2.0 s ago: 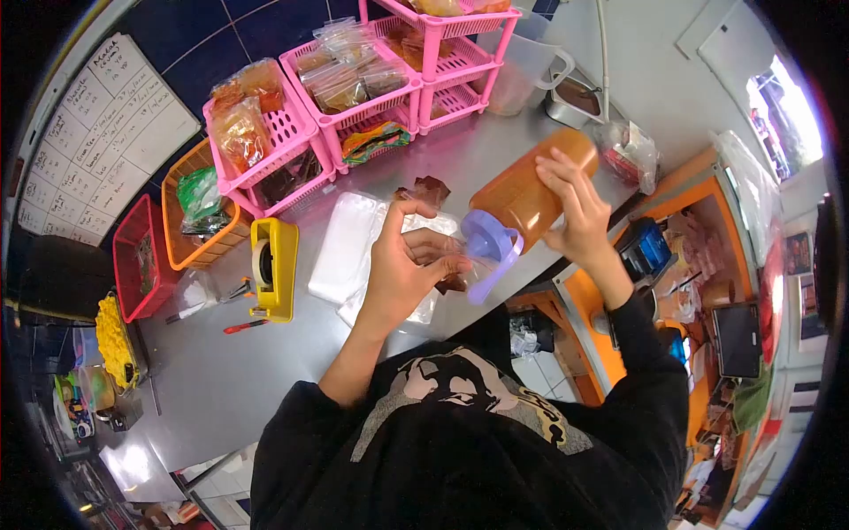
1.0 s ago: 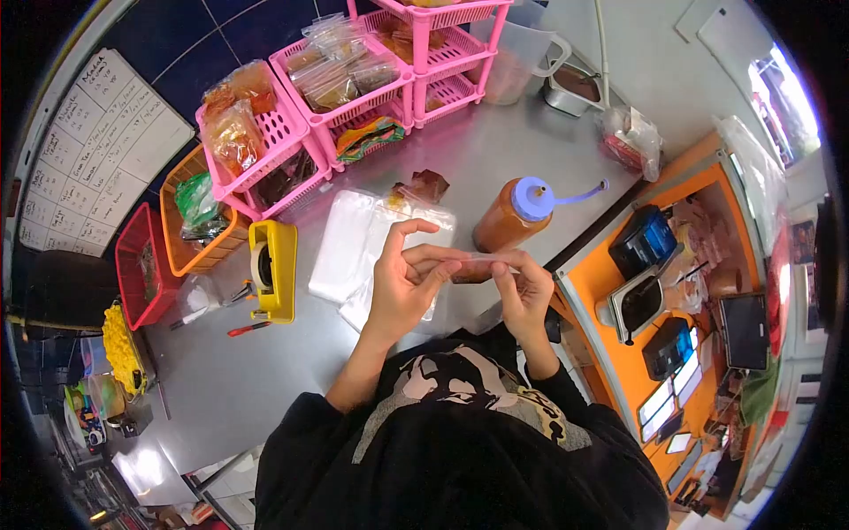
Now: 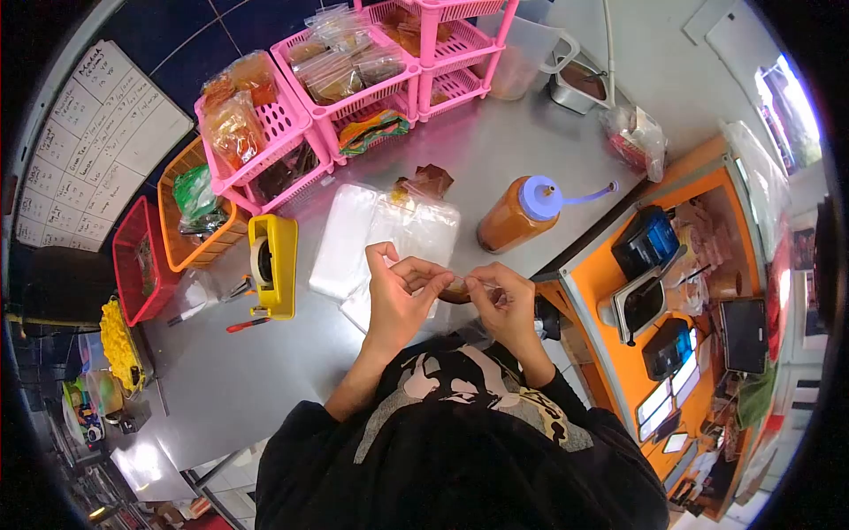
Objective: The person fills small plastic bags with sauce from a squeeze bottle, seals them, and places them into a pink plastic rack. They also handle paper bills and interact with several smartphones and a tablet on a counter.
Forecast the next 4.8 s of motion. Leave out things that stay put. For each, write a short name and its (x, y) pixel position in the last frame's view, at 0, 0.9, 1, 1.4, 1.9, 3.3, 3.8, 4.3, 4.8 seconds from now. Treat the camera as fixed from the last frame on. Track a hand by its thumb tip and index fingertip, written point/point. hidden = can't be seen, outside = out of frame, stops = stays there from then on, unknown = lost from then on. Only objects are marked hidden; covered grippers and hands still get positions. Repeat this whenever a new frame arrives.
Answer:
small clear zip bag: (458, 289) (432, 188) (436, 177) stops
small clear zip bag: hidden hidden hidden hidden hidden (456, 286) (461, 273) (464, 274) (480, 293)
right hand: (471, 280)/(473, 279) (421, 210)/(424, 200) unknown

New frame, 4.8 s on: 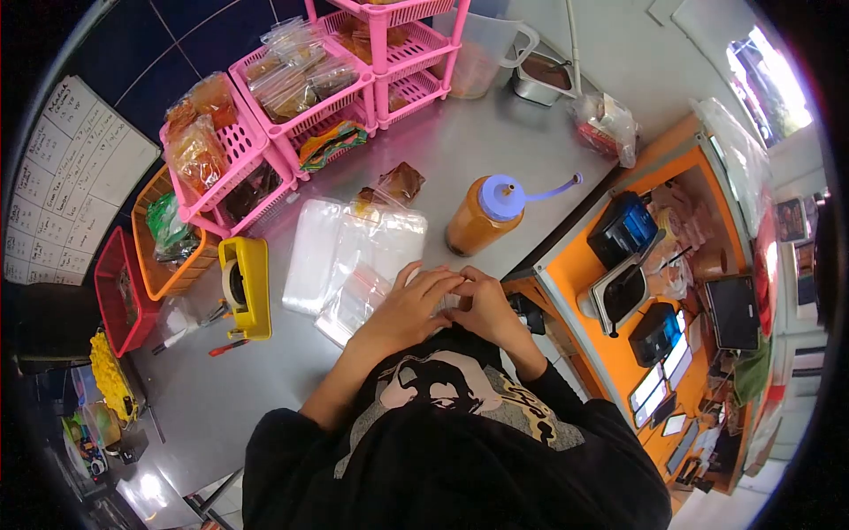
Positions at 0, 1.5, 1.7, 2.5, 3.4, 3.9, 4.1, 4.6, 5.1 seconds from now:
sauce squeeze bottle with purple cap: (483, 216) (493, 205) (507, 190) (509, 169) (510, 168) (496, 208) (484, 214) stops
small clear zip bag: (448, 299) (403, 278) (404, 278) (417, 287) (425, 294) (424, 284) (432, 268) (450, 279) (445, 287)
left hand: (449, 324)/(460, 280) (438, 291)/(393, 237) (441, 292)/(389, 232) (436, 282)/(392, 222) (437, 280)/(395, 221) (442, 279)/(405, 227) (438, 270)/(402, 222) (444, 279)/(408, 230) (425, 275)/(391, 252)
right hand: (449, 312)/(442, 295) (496, 214)/(508, 172) (513, 193)/(499, 166) (507, 176)/(493, 178) (518, 169)/(510, 172) (512, 213)/(505, 175) (470, 245)/(493, 197) (456, 293)/(477, 268) (468, 278)/(463, 278)

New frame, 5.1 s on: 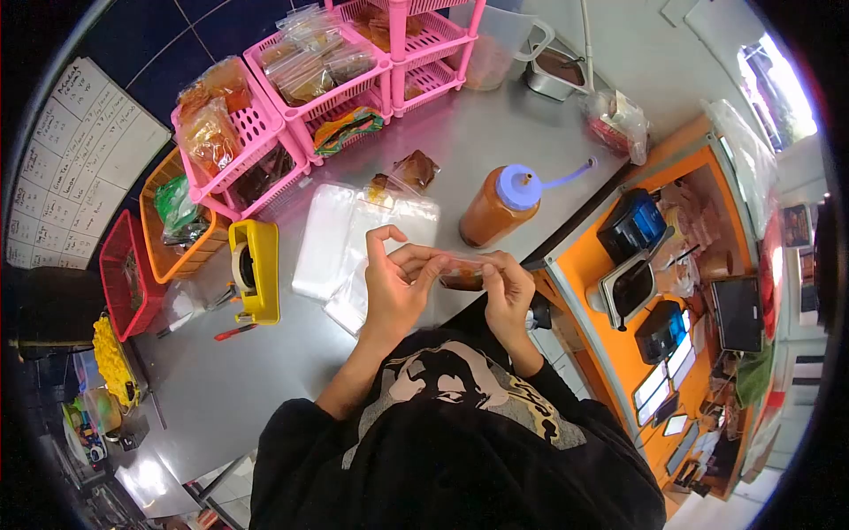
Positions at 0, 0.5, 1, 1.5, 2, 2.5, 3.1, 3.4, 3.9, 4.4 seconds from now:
small clear zip bag: (462, 272) (450, 281) (433, 285) (402, 173) hidden hidden hidden hidden hidden hidden
bunch of sauce-filled bags: (405, 176) (405, 176) (405, 176) (403, 169) (409, 171) (418, 171) (404, 186) (394, 191) (536, 343) (647, 388)
left hand: (443, 258)/(409, 235) (442, 273)/(411, 247) (420, 262)/(403, 242) (379, 198)/(380, 181) (387, 191)/(393, 171) (394, 181)/(400, 174) (377, 202)/(384, 194) (376, 197)/(378, 194) (526, 333)/(534, 322) (638, 387)/(651, 381)
right hand: (484, 264)/(479, 263) (461, 276)/(458, 274) (447, 280)/(445, 275) (418, 178)/(414, 168) (413, 187)/(414, 181) (414, 187)/(416, 176) (399, 216)/(397, 196) (408, 272)/(414, 257) (548, 344)/(558, 327) (672, 372)/(680, 369)

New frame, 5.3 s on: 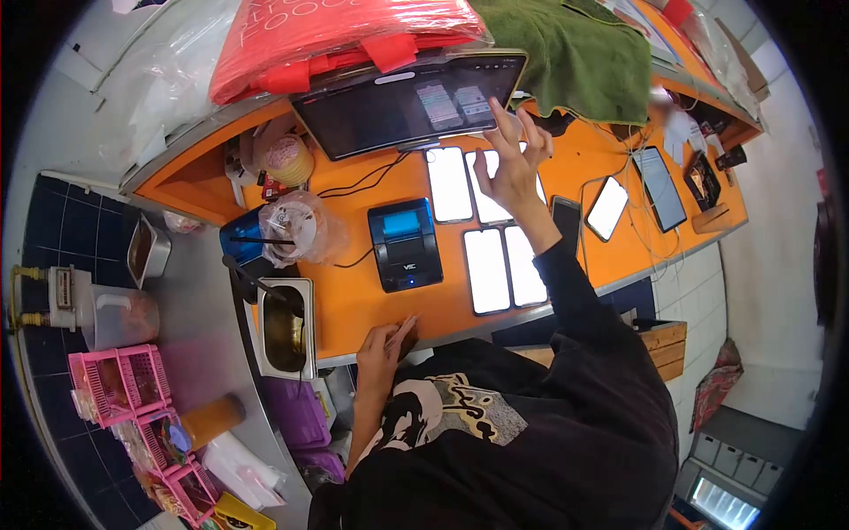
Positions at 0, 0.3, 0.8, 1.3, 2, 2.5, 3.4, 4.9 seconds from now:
bunch of sauce-filled bags: (403, 335) (393, 332) (401, 325) (403, 326) (399, 323) (401, 313) stops
left hand: (399, 339)/(393, 329) (389, 337)/(383, 328) (394, 329)/(388, 320) (398, 327)/(391, 318) (392, 326)/(386, 323) (392, 318)/(387, 313) stops
right hand: (486, 151)/(487, 132) (481, 174)/(476, 159) (429, 314)/(423, 296) (448, 294)/(442, 279) (501, 205)/(484, 188) (522, 190)/(516, 175) (482, 178)/(472, 163) (405, 322)/(395, 292)

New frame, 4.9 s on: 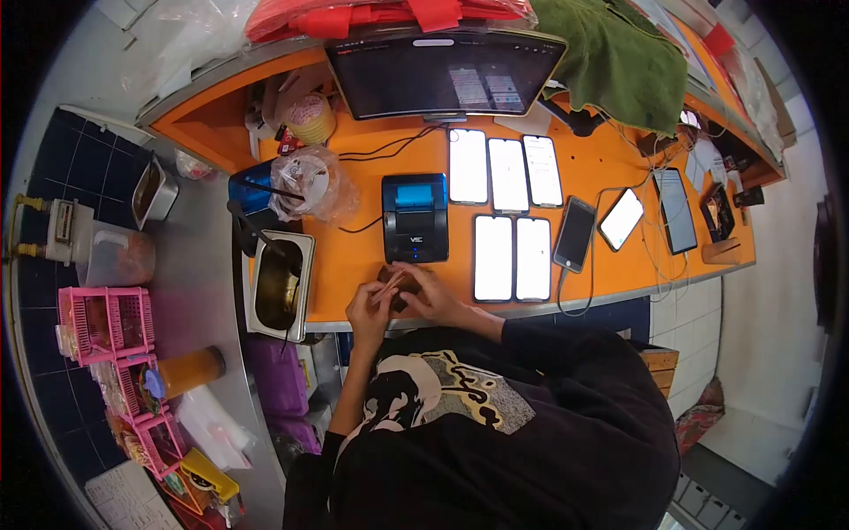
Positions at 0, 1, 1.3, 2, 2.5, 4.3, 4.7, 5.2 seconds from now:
bunch of sauce-filled bags: (397, 285) (393, 294) (388, 295) (400, 295) (217, 344) hidden hidden hidden
left hand: (390, 290)/(381, 286) (389, 296)/(380, 284) (387, 295)/(379, 283) (395, 287)/(393, 284) (215, 381)/(192, 374) (226, 442)/(207, 439) (232, 439)/(208, 439) (220, 442)/(199, 445)
right hand: (403, 295)/(398, 264) (400, 289)/(397, 278) (395, 291)/(385, 271) (402, 290)/(394, 282) (217, 285)/(212, 288) (165, 475)/(166, 477) (217, 432)/(213, 425) (202, 417)/(198, 412)

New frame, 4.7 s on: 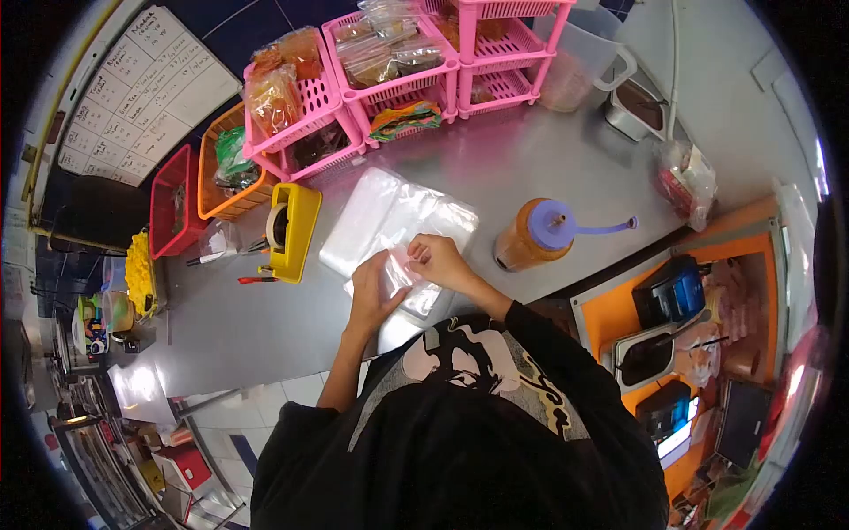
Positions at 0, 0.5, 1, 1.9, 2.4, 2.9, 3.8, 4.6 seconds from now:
sauce squeeze bottle with purple cap: (533, 235) (533, 235) (533, 235) (533, 235) (533, 235) (533, 235) (587, 215) (578, 206)
small clear zip bag: (402, 269) (416, 252) (433, 276) (433, 272) (445, 265) (450, 280) (430, 255) (464, 260)
left hand: (406, 290)/(387, 252) (406, 285)/(383, 250) (432, 262)/(428, 254) (429, 254)/(429, 250) (433, 255)/(432, 248) (455, 297)/(466, 253) (453, 260)/(434, 233) (494, 282)/(451, 215)
right hand: (407, 266)/(411, 254) (429, 243)/(434, 235) (437, 268)/(448, 263) (439, 261)/(441, 255) (458, 254)/(458, 246) (455, 288)/(454, 268) (568, 216)/(596, 204) (595, 214)/(596, 174)

